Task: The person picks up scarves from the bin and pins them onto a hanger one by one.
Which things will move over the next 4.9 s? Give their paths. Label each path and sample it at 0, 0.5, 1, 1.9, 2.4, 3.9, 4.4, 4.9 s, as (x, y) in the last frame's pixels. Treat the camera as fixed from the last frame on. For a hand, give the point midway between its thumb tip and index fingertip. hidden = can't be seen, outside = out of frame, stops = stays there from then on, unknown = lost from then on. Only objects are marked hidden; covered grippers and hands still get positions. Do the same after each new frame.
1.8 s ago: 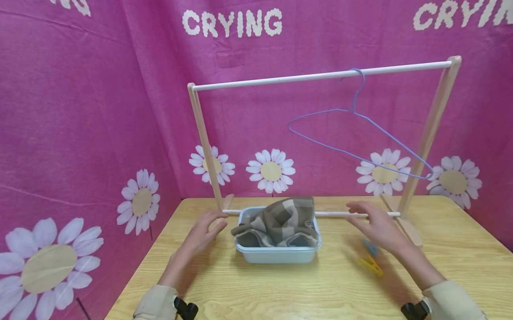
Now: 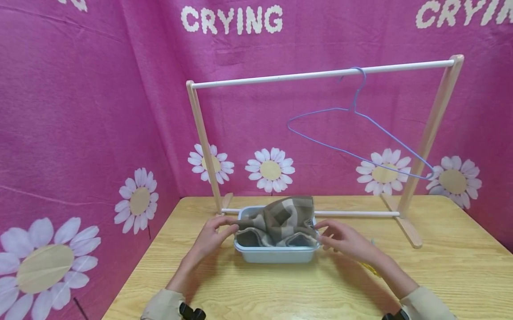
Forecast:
brown plaid scarf: (279, 224) (279, 224) (280, 224) (276, 222) (276, 221) (268, 208) (266, 202) (265, 194)
left hand: (243, 222) (244, 221) (249, 220) (253, 210) (252, 198) (250, 158) (252, 147) (255, 136)
right hand: (317, 231) (317, 230) (317, 231) (317, 230) (317, 230) (318, 230) (358, 186) (398, 162)

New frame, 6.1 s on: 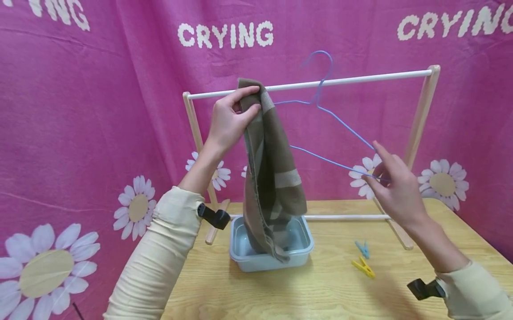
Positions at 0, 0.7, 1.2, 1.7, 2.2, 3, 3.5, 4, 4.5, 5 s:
brown plaid scarf: (271, 173) (281, 189) (277, 210) (276, 219) (276, 217) (261, 204) (265, 211) (270, 188) (277, 213) (275, 218)
blue wire hanger: (314, 127) (288, 134) (275, 160) (275, 167) (270, 171) (276, 168) (268, 178) (268, 166) (292, 167) (289, 171)
left hand: (262, 100) (277, 129) (284, 165) (294, 185) (282, 179) (252, 149) (271, 159) (255, 116) (268, 160) (280, 169)
right hand: (366, 161) (349, 171) (341, 189) (338, 195) (334, 200) (331, 210) (332, 205) (340, 206) (360, 192) (357, 195)

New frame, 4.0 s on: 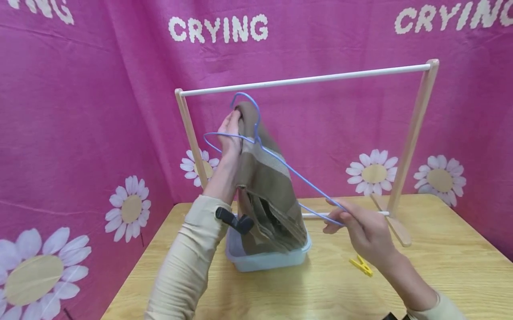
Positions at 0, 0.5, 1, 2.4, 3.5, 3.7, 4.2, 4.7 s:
brown plaid scarf: (266, 187) (274, 212) (272, 218) (273, 225) (288, 220) (290, 221) (289, 219) (266, 192)
blue wire hanger: (263, 164) (288, 166) (285, 170) (277, 166) (279, 159) (278, 159) (282, 158) (300, 132)
left hand: (250, 113) (263, 158) (276, 168) (296, 200) (277, 175) (275, 179) (267, 177) (232, 154)
right hand: (337, 206) (358, 191) (355, 194) (342, 190) (343, 185) (344, 183) (348, 182) (365, 171)

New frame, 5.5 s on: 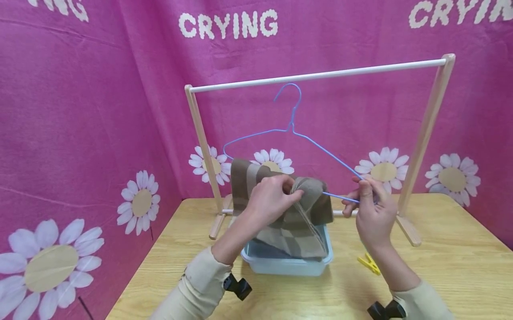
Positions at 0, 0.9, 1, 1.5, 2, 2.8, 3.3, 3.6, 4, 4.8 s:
brown plaid scarf: (285, 212) (289, 224) (289, 224) (292, 210) (277, 219) (285, 216) (291, 218) (292, 218) (295, 222) (302, 213)
blue wire hanger: (291, 155) (273, 158) (274, 157) (297, 146) (280, 155) (288, 149) (295, 151) (294, 152) (294, 150) (306, 143)
left hand: (298, 189) (334, 195) (326, 194) (269, 166) (315, 194) (308, 190) (249, 176) (243, 171) (247, 161) (248, 165)
right hand: (354, 181) (345, 179) (347, 178) (374, 170) (360, 174) (367, 171) (374, 170) (375, 171) (377, 170) (389, 165)

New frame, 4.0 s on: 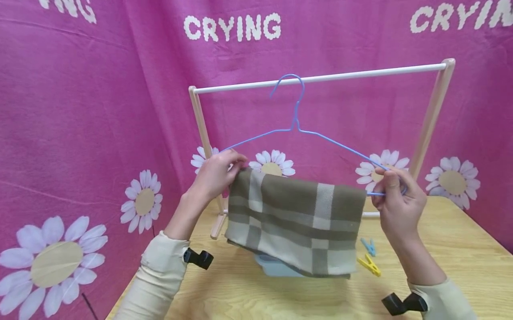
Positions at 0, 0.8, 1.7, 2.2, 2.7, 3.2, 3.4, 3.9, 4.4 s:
brown plaid scarf: (296, 222) (303, 213) (308, 212) (303, 217) (305, 220) (310, 231) (311, 232) stops
blue wire hanger: (296, 151) (308, 144) (314, 144) (306, 152) (306, 153) (310, 164) (312, 168) (304, 174) (309, 171)
left hand: (249, 161) (251, 165) (230, 180) (234, 167) (240, 167) (245, 186) (247, 191) (253, 189) (252, 178)
right hand: (378, 171) (390, 166) (396, 166) (381, 171) (384, 171) (384, 173) (386, 175) (381, 174) (380, 172)

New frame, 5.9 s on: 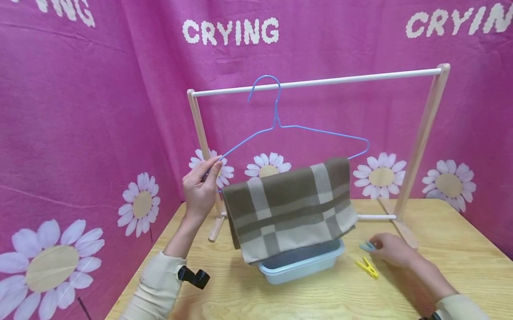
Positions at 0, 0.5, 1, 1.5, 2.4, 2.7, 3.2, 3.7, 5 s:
brown plaid scarf: (289, 211) (293, 213) (294, 213) (295, 212) (296, 215) (296, 215) (300, 212) (302, 208) (292, 214)
blue wire hanger: (281, 145) (287, 149) (288, 149) (289, 148) (294, 149) (295, 149) (297, 146) (301, 141) (289, 148)
blue clothespin: (368, 247) (372, 231) (376, 208) (363, 190) (306, 180) (291, 181) (266, 176) (254, 177) (242, 184)
left hand: (226, 160) (232, 163) (234, 162) (236, 162) (240, 163) (242, 162) (243, 159) (243, 156) (236, 162)
right hand: (367, 244) (368, 228) (372, 207) (358, 190) (306, 175) (291, 177) (268, 171) (256, 171) (309, 201)

